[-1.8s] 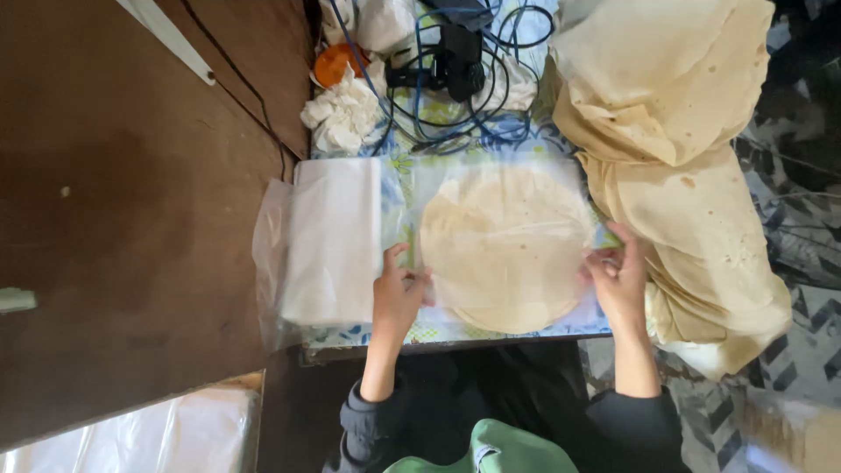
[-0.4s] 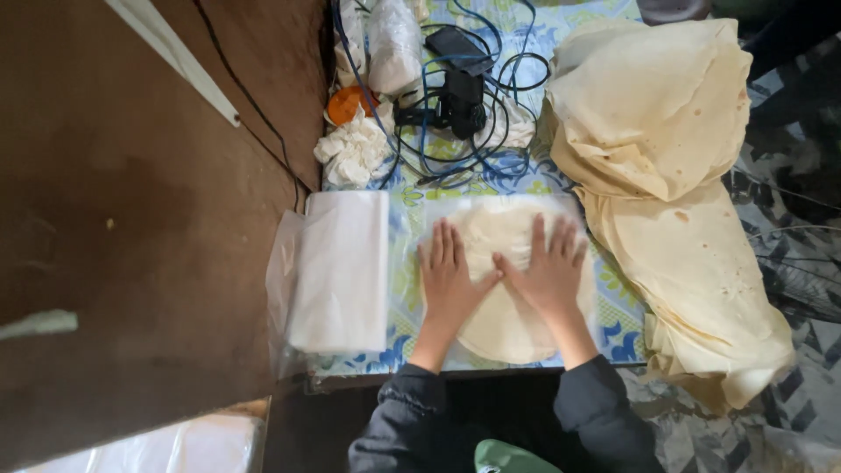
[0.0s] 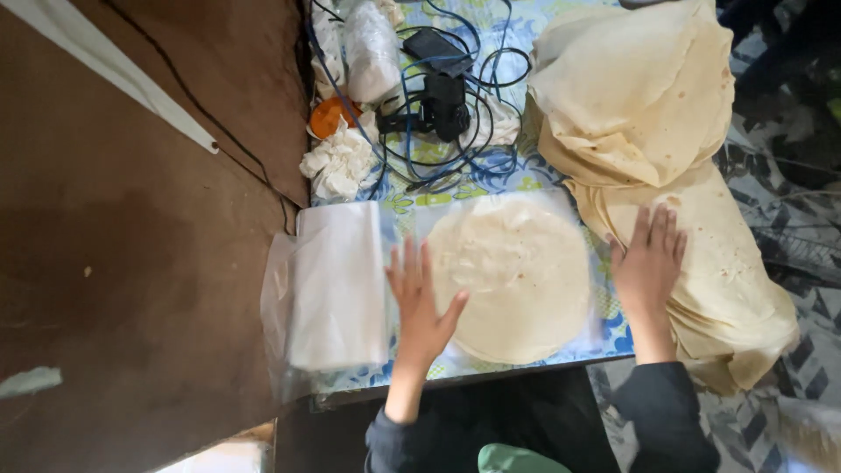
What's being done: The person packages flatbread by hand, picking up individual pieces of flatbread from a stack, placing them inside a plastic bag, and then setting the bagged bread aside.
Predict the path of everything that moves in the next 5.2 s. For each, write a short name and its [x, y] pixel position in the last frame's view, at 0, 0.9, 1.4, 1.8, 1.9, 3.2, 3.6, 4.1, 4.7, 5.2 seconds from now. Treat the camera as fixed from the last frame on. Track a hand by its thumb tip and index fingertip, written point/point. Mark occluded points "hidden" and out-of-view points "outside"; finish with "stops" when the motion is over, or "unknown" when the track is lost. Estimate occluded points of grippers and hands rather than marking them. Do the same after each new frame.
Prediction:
round flatbread with a dark spot: [633, 87] [633, 87] [646, 89] [670, 25] [674, 20] [402, 396] [445, 394] [484, 395] [538, 410] [543, 362]
left hand: [470, 294]/[423, 243] [375, 327]/[368, 311] [364, 336]/[357, 322] [355, 342]/[348, 327] [355, 342]/[348, 327] [370, 387]/[393, 397] [415, 382]/[424, 395] [481, 411]/[470, 367] [520, 454]/[513, 409] [483, 369]/[471, 351]
right hand: [609, 238]/[646, 207] [641, 215]/[646, 217] [649, 122]/[635, 84] [676, 22]/[667, 13] [682, 17]/[673, 8] unknown

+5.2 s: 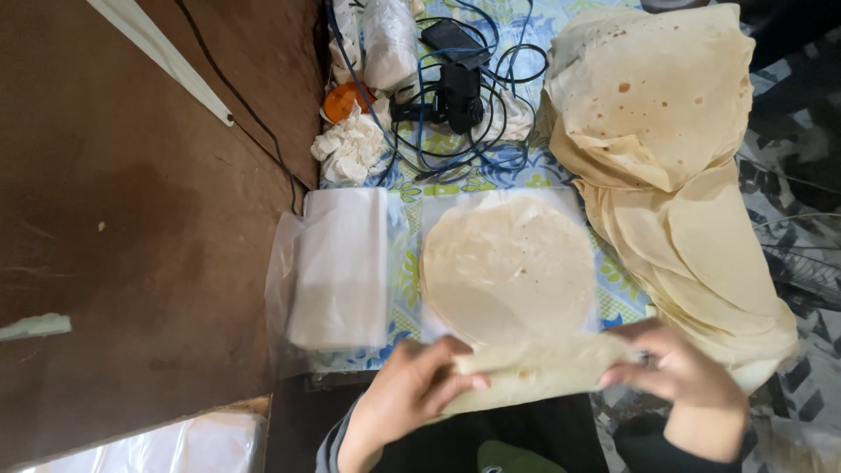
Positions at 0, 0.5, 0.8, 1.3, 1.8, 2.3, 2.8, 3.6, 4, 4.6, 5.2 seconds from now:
round flatbread with a dark spot: [539, 371] [512, 286] [519, 288] [518, 269] [516, 267] [513, 273] [516, 278] [510, 273] stops
clear plastic sheet: [309, 284] [309, 284] [309, 284] [309, 284] [309, 284] [309, 284] [309, 284] [344, 272] [453, 297] [539, 317] [515, 253]
left hand: [478, 374]/[468, 354] [450, 257]/[435, 246] [453, 265]/[439, 254] [446, 240]/[435, 235] [447, 255]/[436, 236] [446, 240]/[437, 228] [442, 216]/[433, 208] [372, 277]/[363, 265] [469, 320]/[442, 278] [460, 315]/[474, 294] [448, 238]/[452, 254]
right hand: [604, 376]/[599, 359] [574, 277]/[575, 273] [578, 270]/[583, 258] [583, 259]/[585, 249] [569, 289]/[593, 243] [540, 284]/[565, 231] [472, 253]/[485, 216] [473, 250]/[473, 219] [478, 357]/[434, 297] [548, 345]/[519, 337] [588, 237]/[601, 247]

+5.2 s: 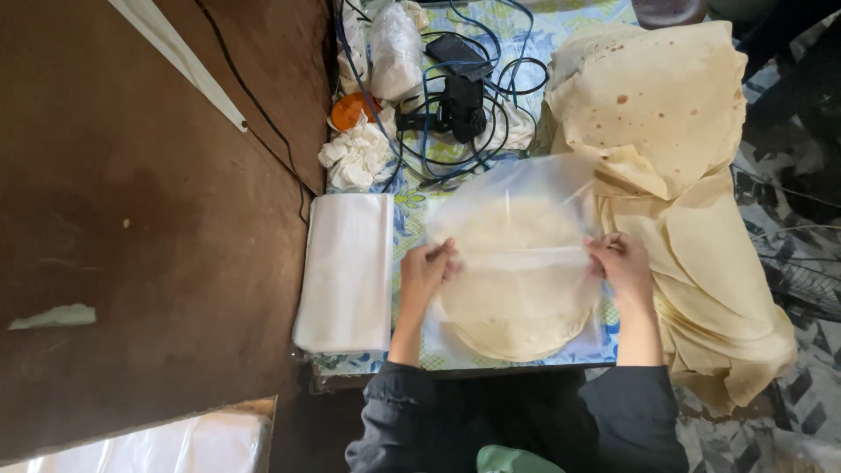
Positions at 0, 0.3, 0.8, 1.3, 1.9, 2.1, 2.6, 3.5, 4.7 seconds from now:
clear plastic sheet: [518, 258] [514, 265] [508, 272] stops
left hand: [450, 242]/[455, 259] [441, 245]/[439, 270] [436, 276]/[428, 272] [429, 283]/[427, 281] [437, 289]/[428, 267] [474, 264]/[472, 247] [505, 265]/[450, 220] [502, 292]/[491, 265] [462, 317]/[453, 291]
right hand: [590, 240]/[603, 250] [591, 256]/[603, 246] [584, 291]/[588, 264] [589, 302]/[586, 281] [593, 306]/[593, 281] [566, 268]/[563, 245] [520, 258]/[542, 214] [681, 230]/[686, 218] unknown

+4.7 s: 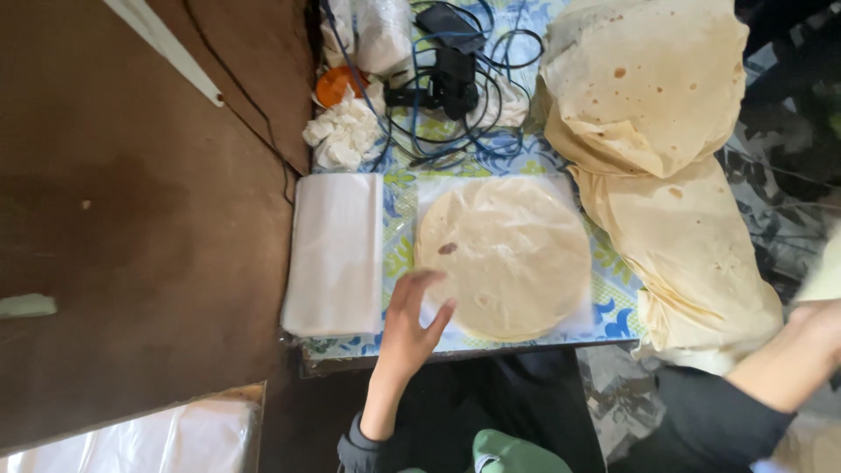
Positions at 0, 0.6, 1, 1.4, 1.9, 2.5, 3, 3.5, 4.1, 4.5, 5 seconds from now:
round flatbread with light brown spots: hidden [556, 317] [508, 279] [511, 265] stops
clear plastic sheet: hidden hidden hidden hidden hidden [340, 258] [339, 260] [405, 267] [470, 263] [544, 300] [487, 265]
left hand: [454, 304]/[444, 278] [448, 320]/[447, 301] [444, 253]/[421, 228] [439, 250]/[425, 241] [430, 247]/[405, 233] [356, 289]/[336, 274] [349, 285]/[324, 277] [400, 293]/[383, 265] [425, 283]/[410, 255] [467, 282]/[467, 245] [471, 256]/[486, 242]

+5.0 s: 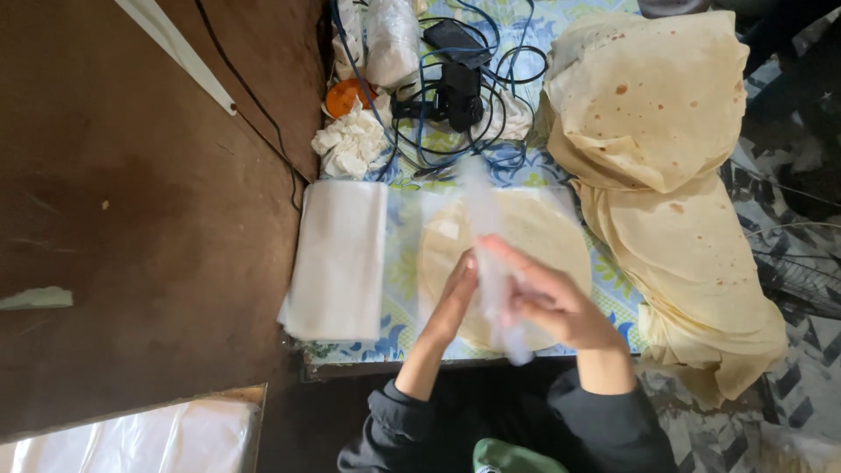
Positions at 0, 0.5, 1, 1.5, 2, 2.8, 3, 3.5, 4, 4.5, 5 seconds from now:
clear plastic sheet: [491, 269] [511, 247] [506, 257] [510, 260] [510, 265] [510, 269] [509, 269] [505, 266] [506, 271] [508, 263] [512, 268]
left hand: [475, 261]/[490, 248] [438, 242]/[436, 260] [444, 240]/[440, 251] [440, 262]/[444, 236] [413, 276]/[402, 246] [446, 305]/[425, 304] [446, 302]/[431, 309] [436, 309]/[427, 314] [437, 303]/[422, 279] [506, 258]/[473, 213] [510, 260]/[462, 209]
right hand: [521, 311]/[500, 243] [591, 262]/[606, 195] [575, 263]/[579, 219] [578, 258]/[586, 213] [579, 276]/[581, 241] [585, 290]/[586, 252] [583, 289]/[584, 252] [582, 290]/[582, 258] [581, 291]/[586, 257] [508, 242]/[529, 205] [604, 237]/[630, 210]

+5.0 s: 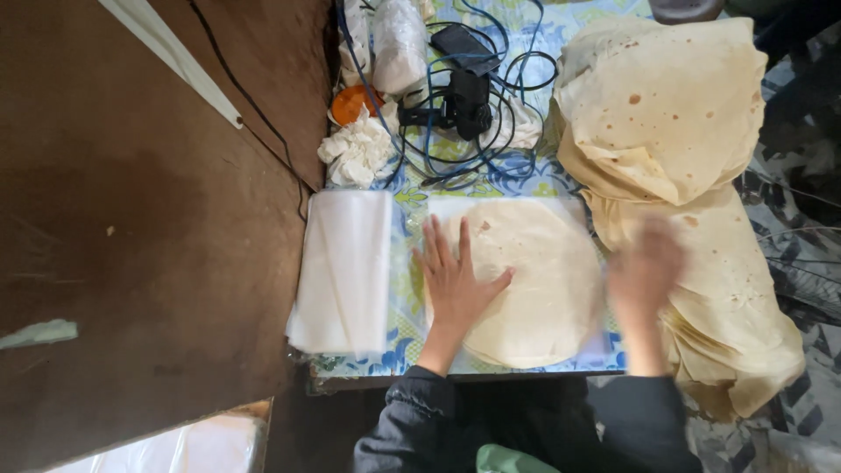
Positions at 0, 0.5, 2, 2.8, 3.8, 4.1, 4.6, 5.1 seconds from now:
speckled flatbread with a folded edge: [660, 112] [660, 112] [660, 112] [656, 110] [513, 283] [518, 277] [511, 287] [507, 283]
left hand: [511, 272]/[462, 219] [495, 267]/[479, 249] [489, 265]/[478, 250] [484, 263]/[476, 249] [454, 285]/[442, 266] [441, 280]/[432, 272] [436, 284]/[418, 278] [436, 319]/[428, 311]
right hand: [607, 248]/[635, 221] [642, 262]/[659, 232] [626, 213]/[658, 193] [602, 168]/[590, 140] [599, 258]/[590, 261] [592, 256]/[588, 262] [577, 269]/[592, 268] [506, 268]/[528, 231]

